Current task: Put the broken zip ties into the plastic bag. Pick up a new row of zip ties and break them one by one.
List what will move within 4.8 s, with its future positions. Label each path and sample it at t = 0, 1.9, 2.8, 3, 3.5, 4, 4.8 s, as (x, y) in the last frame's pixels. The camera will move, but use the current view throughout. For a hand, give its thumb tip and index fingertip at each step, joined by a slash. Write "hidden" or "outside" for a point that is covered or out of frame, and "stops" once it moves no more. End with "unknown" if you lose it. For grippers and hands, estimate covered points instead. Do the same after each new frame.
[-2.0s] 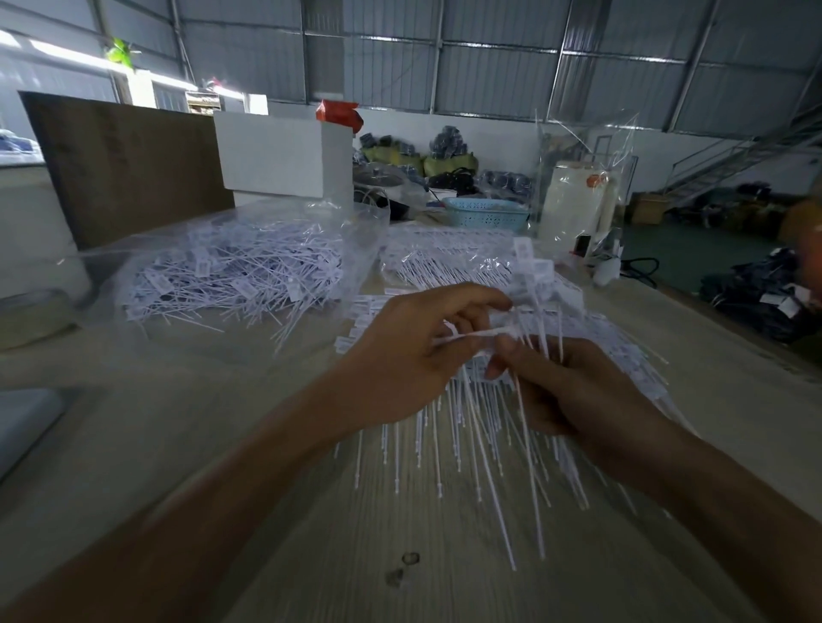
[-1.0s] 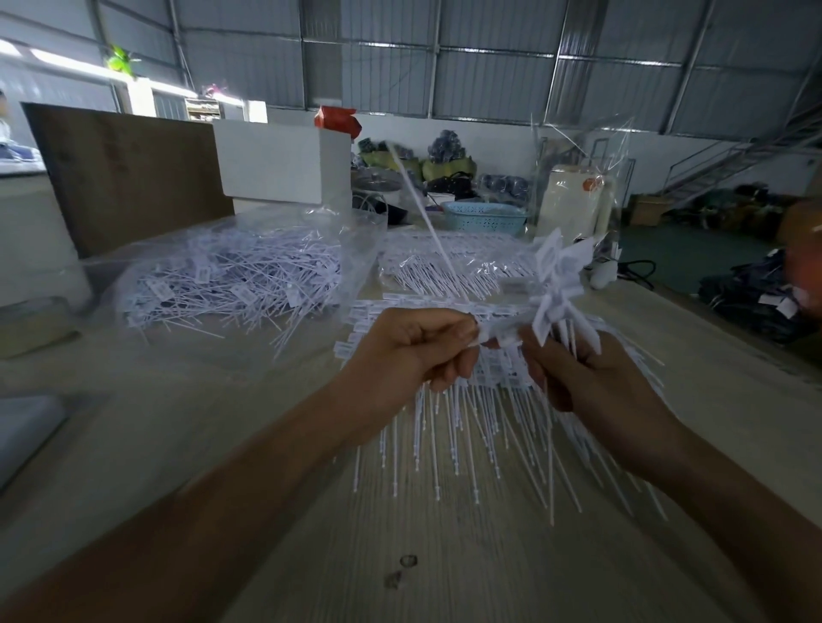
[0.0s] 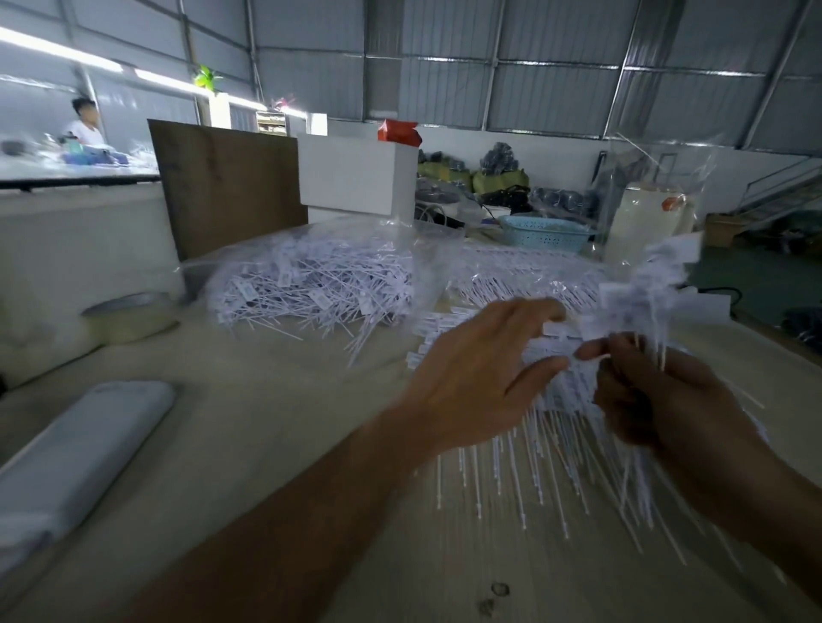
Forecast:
row of white zip ties: hidden hidden (553, 334) (551, 334) (585, 263) (559, 319) (555, 389)
left hand: (562, 353)/(559, 312) (437, 371)/(457, 340) (470, 381)/(471, 381) (471, 379)/(472, 381) (449, 321)/(455, 304) (383, 253)/(453, 288) (428, 343)/(437, 336)
right hand: (621, 335)/(601, 378) (425, 267)/(411, 268) (586, 326)/(572, 314) (570, 333)/(567, 335) (603, 256)/(597, 251) (596, 313)/(586, 310) (690, 414)/(671, 417)

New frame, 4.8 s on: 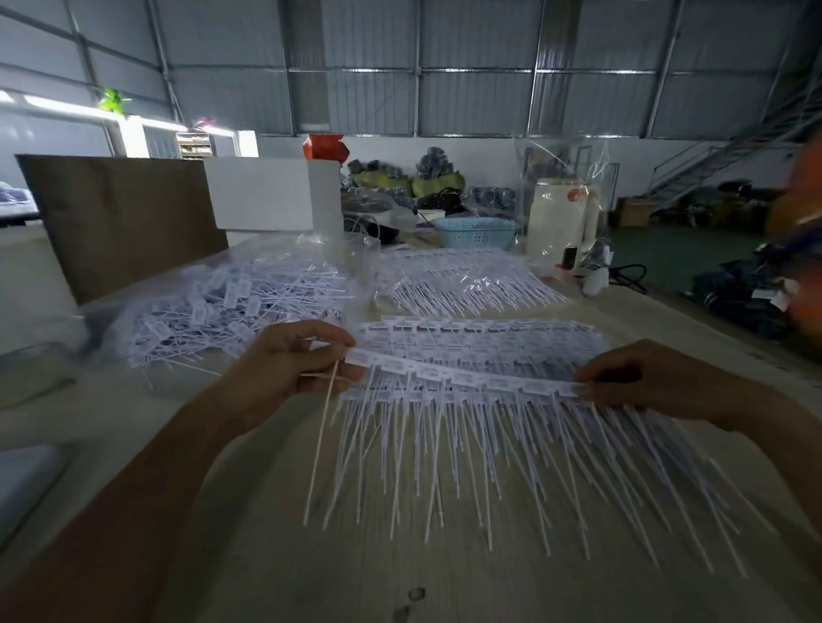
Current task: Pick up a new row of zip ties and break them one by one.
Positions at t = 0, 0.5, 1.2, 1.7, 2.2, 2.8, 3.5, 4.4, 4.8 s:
row of white zip ties: (465, 382) (470, 383) (495, 392) (495, 405) (463, 402) (467, 393) (478, 387) (455, 394) (456, 384)
left hand: (342, 355)/(351, 347) (373, 362)/(381, 352) (389, 349)/(382, 378) (383, 381)/(371, 402) (406, 310)/(408, 360) (396, 312)/(401, 314) (392, 338)/(379, 340) (378, 291)/(418, 347) (405, 311)/(406, 331)
right hand: (583, 385)/(572, 390) (460, 349)/(450, 356) (400, 367)/(410, 386) (412, 414)/(409, 425) (401, 346)/(413, 331) (404, 347)/(399, 368) (395, 352)/(403, 364) (398, 354)/(427, 343) (417, 362)/(417, 377)

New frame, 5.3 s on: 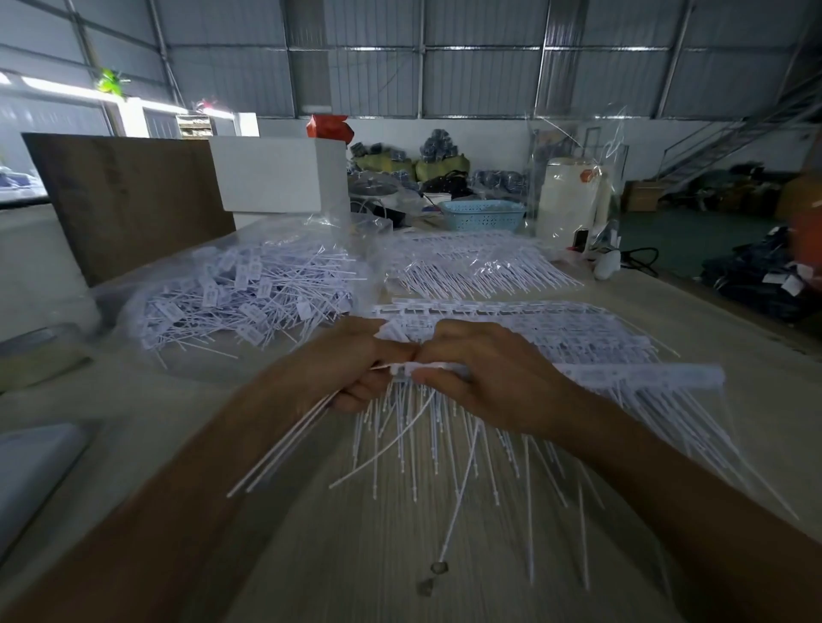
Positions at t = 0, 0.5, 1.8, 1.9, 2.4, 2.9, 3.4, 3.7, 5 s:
row of white zip ties: (495, 378) (465, 370) (451, 395) (455, 401) (458, 356) (446, 358) (427, 380) (455, 346) (392, 348)
left hand: (421, 344)/(404, 356) (435, 293)/(440, 325) (435, 364)/(427, 367) (440, 377)/(434, 377) (412, 298)/(404, 311) (426, 297)/(411, 306) (422, 364)/(428, 355) (390, 298)/(391, 299) (409, 332)/(421, 327)
right hand: (412, 366)/(417, 376) (420, 354)/(452, 328) (429, 392)/(436, 402) (440, 406)/(447, 417) (446, 351)/(449, 357) (438, 352)/(446, 367) (419, 387)/(415, 393) (467, 352)/(460, 358) (491, 363)/(501, 380)

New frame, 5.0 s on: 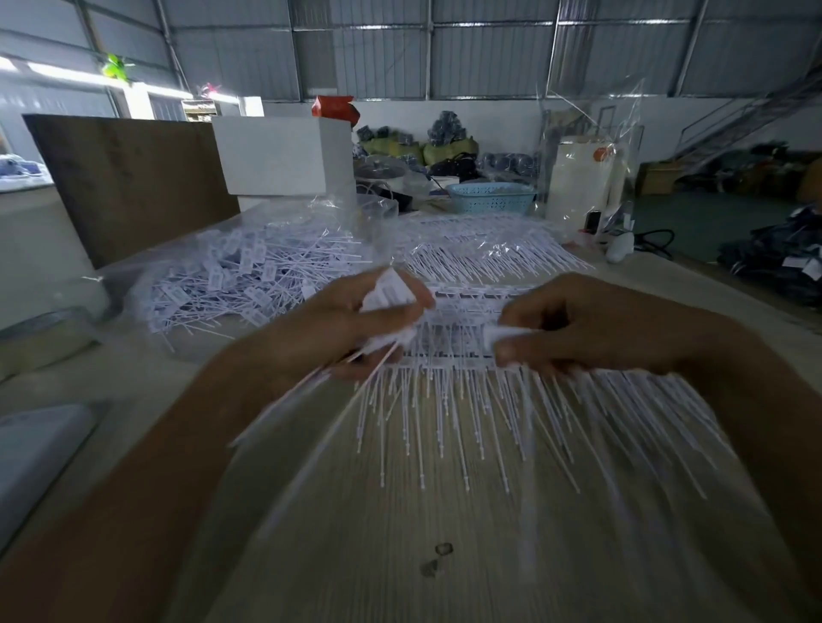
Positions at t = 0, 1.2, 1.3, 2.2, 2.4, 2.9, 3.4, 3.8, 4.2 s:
row of white zip ties: (398, 330) (413, 359) (402, 362) (413, 316) (405, 315) (381, 334) (406, 308) (402, 309) (392, 312)
left hand: (415, 313)/(428, 309) (443, 355)/(442, 342) (426, 375)/(432, 362) (436, 287)/(422, 270) (431, 294)/(417, 276) (411, 341)/(415, 316) (427, 266)/(416, 247) (427, 279)/(413, 244) (424, 288)/(412, 263)
right hand: (499, 345)/(510, 363) (431, 374)/(436, 377) (473, 375)/(494, 389) (449, 322)/(451, 348) (439, 323)/(452, 343) (471, 301)/(461, 294) (449, 329)/(451, 307) (438, 329)/(435, 327) (457, 319)/(460, 327)

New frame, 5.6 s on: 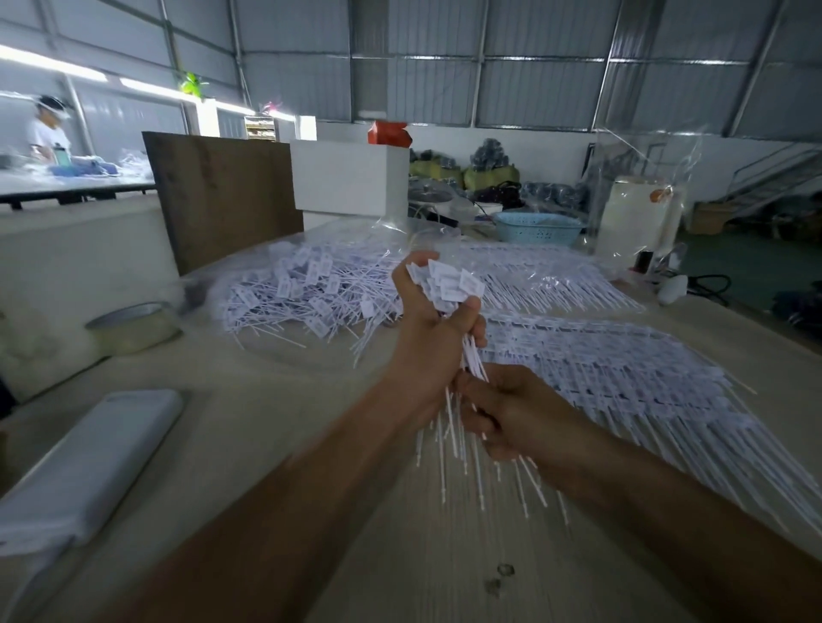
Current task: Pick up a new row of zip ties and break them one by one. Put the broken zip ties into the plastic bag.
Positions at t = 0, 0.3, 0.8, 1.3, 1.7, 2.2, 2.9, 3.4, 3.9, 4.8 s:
row of white zip ties: (460, 328) (469, 298) (371, 331) (374, 342) (377, 342) (386, 334) (345, 260) (327, 234) hidden hidden
left hand: (467, 304)/(445, 262) (389, 237)/(393, 238) (330, 307)/(331, 296) (291, 315)/(265, 301) (304, 332)/(298, 329) (341, 321)/(353, 324) (240, 209)/(260, 202) (238, 190)/(253, 181) (233, 225)/(244, 217) (460, 377)/(466, 370)
right hand: (453, 369)/(464, 407) (467, 322)/(465, 346) (349, 314)/(341, 313) (351, 323)/(342, 320) (347, 323)/(337, 323) (359, 308)/(356, 313) (356, 285)/(345, 264) (318, 246)/(321, 230) (318, 261)/(318, 238) (564, 397)/(553, 389)

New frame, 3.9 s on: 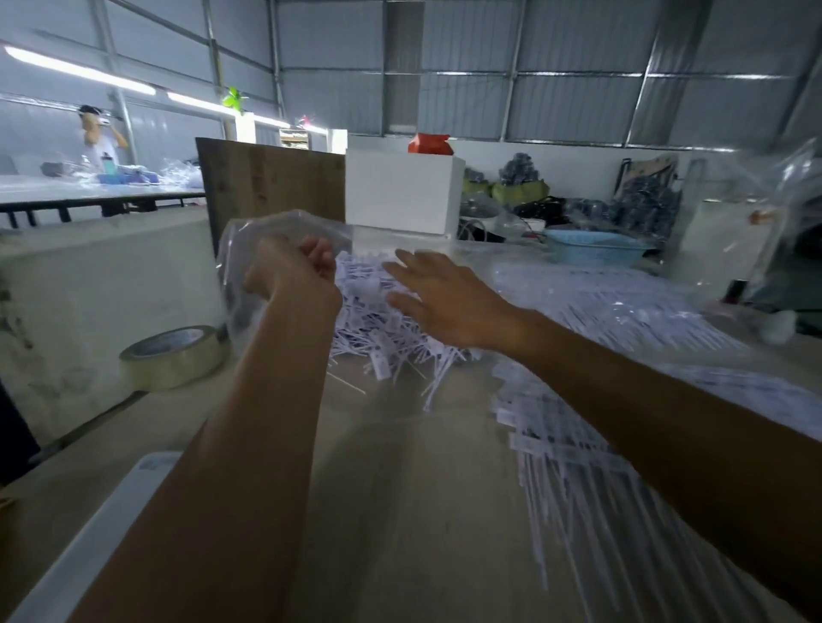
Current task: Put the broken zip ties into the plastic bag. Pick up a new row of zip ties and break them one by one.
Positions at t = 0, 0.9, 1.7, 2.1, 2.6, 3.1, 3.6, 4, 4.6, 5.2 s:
row of white zip ties: hidden (694, 382) (693, 376) (730, 340) (811, 255) (728, 348) (721, 394) (731, 313) (711, 505) (753, 520)
left hand: (293, 245)/(306, 236) (572, 447)/(575, 434) (583, 362)/(579, 336) (621, 324)/(629, 314) (660, 252)/(666, 226) (541, 377)/(555, 325) (541, 422)/(592, 365) (505, 394)/(552, 335) (479, 457)/(517, 435) (578, 397)/(650, 391)
right hand: (389, 290)/(386, 261) (717, 484)/(693, 468) (734, 461)/(711, 456) (761, 447)/(736, 444) outside outside/(810, 373) (739, 411)/(727, 374) outside outside outside

